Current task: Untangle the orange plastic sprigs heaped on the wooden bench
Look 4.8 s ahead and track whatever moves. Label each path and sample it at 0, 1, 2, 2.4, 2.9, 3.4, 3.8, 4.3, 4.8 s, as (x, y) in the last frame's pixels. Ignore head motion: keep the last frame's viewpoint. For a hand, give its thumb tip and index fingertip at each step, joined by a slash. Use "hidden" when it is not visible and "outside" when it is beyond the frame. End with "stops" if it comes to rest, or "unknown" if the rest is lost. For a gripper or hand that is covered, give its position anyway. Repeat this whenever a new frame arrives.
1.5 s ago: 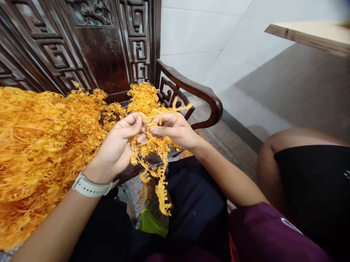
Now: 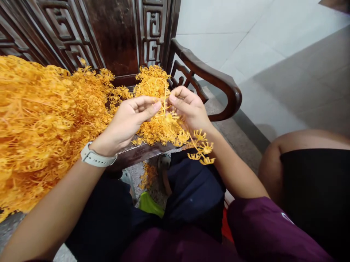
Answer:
orange plastic sprig: (172, 120) (170, 125) (184, 113) (181, 112) (177, 120) (184, 124) (188, 127) (194, 114) (184, 114)
left hand: (168, 104)/(163, 103) (154, 113)/(151, 111) (157, 113)/(154, 119) (168, 104)/(167, 113) (162, 102)/(161, 113) (171, 113)/(166, 118) (177, 121)/(161, 124) (147, 119)/(148, 121) (171, 114)/(165, 116)
right hand: (168, 95)/(172, 100) (152, 109)/(159, 119) (178, 108)/(179, 108) (172, 113)/(175, 109) (166, 126)/(168, 120) (182, 122)/(174, 124) (178, 128)/(181, 133) (176, 102)/(178, 104) (168, 113)/(174, 113)

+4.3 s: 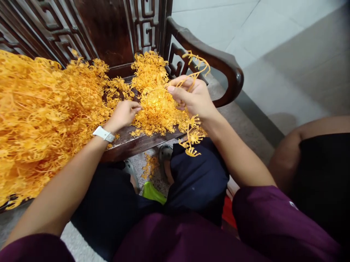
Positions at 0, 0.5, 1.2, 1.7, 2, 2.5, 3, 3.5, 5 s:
orange plastic sprig: (186, 98) (176, 99) (165, 102) (165, 108) (157, 106) (162, 111) (170, 100) (158, 109) (171, 100)
left hand: (142, 109)/(144, 112) (162, 100)/(158, 103) (153, 90)/(154, 99) (156, 102)/(151, 103) (155, 104)/(145, 105) (136, 103)/(138, 104) (159, 94)/(154, 98) (153, 89)/(145, 108) unknown
right hand: (165, 87)/(169, 89) (158, 99)/(166, 100) (149, 113)/(153, 110) (150, 111)/(155, 112) (150, 110)/(155, 113) (149, 114)/(154, 114) (151, 98)/(161, 102) (141, 116)/(158, 121) (157, 99)/(164, 104)

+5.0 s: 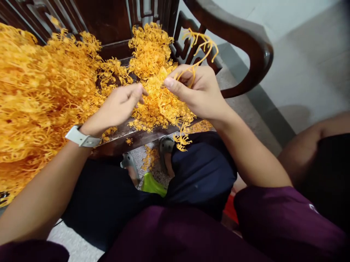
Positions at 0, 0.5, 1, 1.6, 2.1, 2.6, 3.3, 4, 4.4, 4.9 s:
orange plastic sprig: (180, 86) (163, 84) (163, 90) (172, 81) (181, 81) (175, 82) (169, 79) (168, 88) (160, 104) (189, 92)
right hand: (163, 84)/(170, 92) (148, 87)/(157, 92) (150, 82)/(159, 98) (159, 78)/(162, 79) (168, 70)/(175, 80) (166, 68)/(161, 72) (152, 85)/(160, 84) (155, 95)/(162, 94) (161, 103)/(165, 102) (168, 77)/(176, 75)

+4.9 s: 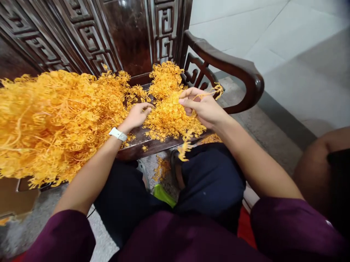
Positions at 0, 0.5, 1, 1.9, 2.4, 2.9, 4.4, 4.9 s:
orange plastic sprig: (192, 109) (180, 107) (177, 105) (189, 100) (182, 100) (182, 100) (182, 108) (180, 108)
left hand: (154, 109)/(155, 109) (159, 95)/(164, 108) (188, 109)/(178, 112) (171, 107)/(166, 119) (176, 103)/(171, 109) (176, 103)/(172, 110) (175, 113)/(177, 119) (174, 107)/(169, 115)
right hand: (178, 100)/(183, 98) (181, 107)/(176, 99) (182, 84)/(179, 85) (176, 93)/(184, 95) (173, 92)/(182, 101) (179, 95)/(182, 101) (178, 106)/(180, 110) (181, 111)/(179, 112)

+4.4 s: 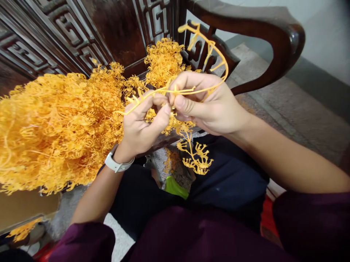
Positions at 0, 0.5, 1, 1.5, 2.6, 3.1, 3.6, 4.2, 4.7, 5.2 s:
orange plastic sprig: (178, 98) (175, 99) (183, 97) (176, 101) (186, 113) (189, 92) (195, 79) (225, 66) (213, 80) (189, 69)
left hand: (171, 106)/(174, 113) (168, 98)/(164, 109) (174, 100)/(169, 110) (179, 108)/(172, 109) (176, 108)/(172, 112) (171, 89)/(171, 92) (177, 89)/(181, 91) (182, 101)/(179, 101) (172, 100)/(168, 89) (199, 83)/(190, 83)
right hand: (170, 97)/(176, 101) (175, 104)/(175, 103) (180, 96)/(177, 98) (173, 103)/(176, 98) (177, 120)/(177, 117) (179, 77)/(179, 85) (191, 56)/(187, 78) (221, 56)/(207, 65) (199, 70)/(198, 76) (183, 23)/(167, 40)

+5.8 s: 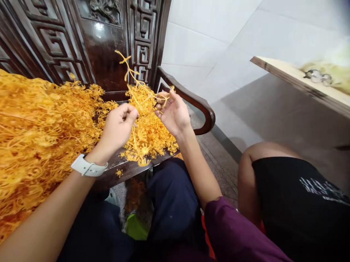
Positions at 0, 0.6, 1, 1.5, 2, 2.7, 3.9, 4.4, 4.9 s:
orange plastic sprig: (136, 106) (114, 116) (124, 119) (132, 116) (134, 113) (120, 108) (130, 115) (132, 113) (104, 108)
left hand: (137, 113)/(137, 119) (139, 108)/(136, 112) (145, 122)/(140, 121) (148, 122)/(144, 119) (149, 119)/(142, 116) (144, 111)/(133, 109) (159, 132)/(151, 114) (153, 129)/(150, 116) (138, 121)/(132, 108)
right hand: (171, 86)/(158, 96) (160, 106)/(158, 106) (163, 110)/(160, 113) (158, 117)/(158, 119) (147, 128)/(149, 132) (157, 112)/(159, 120) (162, 116)/(161, 121) (153, 120)/(153, 123) (156, 110)/(158, 110)

